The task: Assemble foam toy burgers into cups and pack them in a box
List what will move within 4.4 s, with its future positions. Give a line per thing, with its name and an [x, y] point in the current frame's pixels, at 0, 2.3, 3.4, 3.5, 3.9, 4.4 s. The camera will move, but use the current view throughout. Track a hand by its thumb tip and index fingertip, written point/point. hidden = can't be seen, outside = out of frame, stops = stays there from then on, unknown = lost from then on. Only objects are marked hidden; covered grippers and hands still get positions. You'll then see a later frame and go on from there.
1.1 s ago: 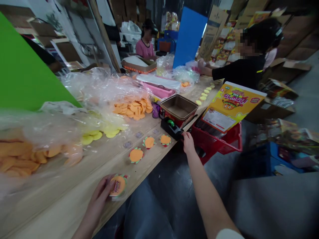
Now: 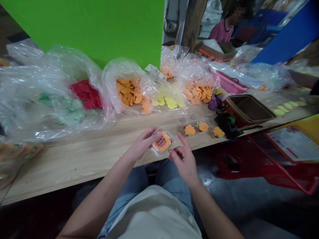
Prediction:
foam toy burger in clear plastic case: [161, 142] hidden hidden hidden [11, 173] [11, 173]
foam toy burger in clear plastic case: [189, 130] [189, 130] [178, 134] [170, 136] [165, 141] [163, 141]
left hand: [162, 135]/[165, 133] [97, 145]/[102, 142] [173, 136]/[173, 137] [164, 136]/[164, 137] [161, 136]/[158, 139] [157, 135]/[158, 139]
right hand: [170, 151]/[177, 135] [187, 114]/[184, 113] [183, 114]/[183, 114] [182, 118]/[181, 117] [177, 135]/[173, 132] [171, 152]/[165, 143]

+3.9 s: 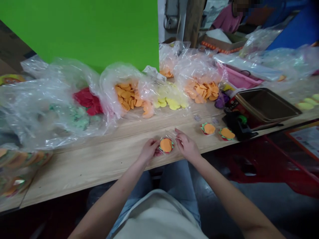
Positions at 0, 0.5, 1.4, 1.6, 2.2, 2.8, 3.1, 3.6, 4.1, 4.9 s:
foam toy burger in clear plastic case: [166, 145] [164, 146] [166, 143] [167, 143] [167, 142] [166, 144] [167, 143] [167, 143] [162, 183] [155, 181]
left hand: [161, 141]/[159, 144] [157, 140]/[159, 144] [155, 140]/[158, 140] [162, 141]/[160, 139] [160, 143]/[159, 137] [160, 147]/[163, 141] [160, 144]/[161, 139] [160, 139]/[162, 143] [157, 173]/[159, 175] [159, 184]/[155, 168]
right hand: [178, 140]/[174, 137] [172, 158]/[165, 148] [176, 147]/[174, 151] [177, 145]/[173, 151] [176, 148]/[176, 150] [169, 142]/[167, 138] [177, 139]/[176, 136] [170, 149]/[168, 141] [164, 161]/[169, 171] [167, 165]/[167, 176]

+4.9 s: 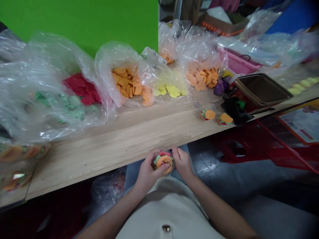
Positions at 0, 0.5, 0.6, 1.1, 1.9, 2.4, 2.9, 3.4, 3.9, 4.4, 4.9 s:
foam toy burger in clear plastic case: [164, 163] [164, 139] [165, 140] [164, 182] [159, 189] [163, 165] [157, 170] [162, 187] [163, 195] [164, 163] [174, 161]
left hand: [168, 166]/[163, 152] [169, 142]/[157, 133] [167, 142]/[156, 133] [161, 178]/[161, 173] [162, 179]/[166, 179] [158, 152]/[159, 154] [155, 160]/[155, 162] [159, 179]/[161, 178] [165, 187]/[168, 186] [165, 170]/[163, 156] [165, 154]/[166, 153]
right hand: [174, 149]/[173, 159] [177, 132]/[170, 138] [178, 132]/[173, 139] [165, 162]/[168, 171] [165, 182]/[166, 187] [173, 160]/[172, 168] [168, 170]/[170, 177] [165, 181]/[166, 184] [170, 192]/[171, 194] [178, 160]/[177, 166] [182, 151]/[183, 157]

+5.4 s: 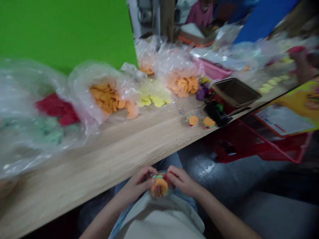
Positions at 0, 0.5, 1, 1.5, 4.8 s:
foam toy burger in clear plastic case: [160, 187] [173, 138] [174, 136] [173, 132] hidden
left hand: [158, 183]/[160, 177] [174, 146]/[169, 129] [172, 142]/[166, 132] [166, 133]/[165, 128] [110, 179]/[105, 170]
right hand: [166, 177]/[169, 185] [229, 113]/[227, 115] [236, 116]/[235, 118] [219, 131]/[217, 133] [185, 101]/[183, 98]

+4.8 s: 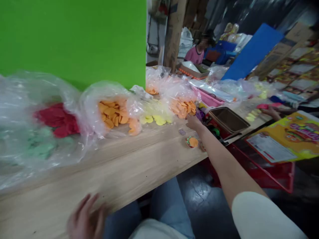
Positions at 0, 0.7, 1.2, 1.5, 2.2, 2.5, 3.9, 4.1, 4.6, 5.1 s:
foam toy burger in clear plastic case: [193, 142] [175, 155] [162, 162] [161, 163] [159, 170] [158, 217] [152, 235] [152, 231] [152, 203] [147, 193]
left hand: [105, 208]/[101, 197] [167, 162]/[167, 161] [165, 165]/[156, 160] [164, 165]/[156, 161] [153, 166]/[152, 169] [151, 204]/[151, 208] outside/[153, 214] [156, 233]/[153, 213] [156, 205]/[148, 192] [144, 196]/[138, 188]
right hand: [187, 124]/[185, 121] [176, 142]/[174, 138] [171, 149]/[173, 142] [173, 157]/[171, 147] [172, 175]/[168, 164] [157, 184]/[159, 196] [150, 205]/[154, 220] [152, 197]/[155, 211] [159, 175]/[158, 186] [160, 187]/[161, 199]

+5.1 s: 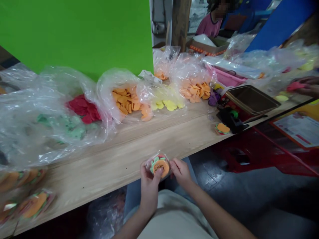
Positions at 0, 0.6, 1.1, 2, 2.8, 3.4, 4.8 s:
foam toy burger in clear plastic case: [160, 166] [167, 201] [165, 192] [168, 180] [172, 175] [168, 165] [160, 211]
left hand: [157, 168]/[152, 161] [162, 186]/[164, 188] [164, 189]/[161, 183] [165, 169]/[165, 170] [166, 167]/[166, 169] [174, 165]/[169, 156] [160, 196]/[162, 199]
right hand: [171, 162]/[173, 172] [173, 190]/[179, 199] [171, 179]/[173, 186] [169, 163]/[171, 171] [172, 152]/[175, 163] [176, 149]/[174, 158] [166, 199]/[169, 206]

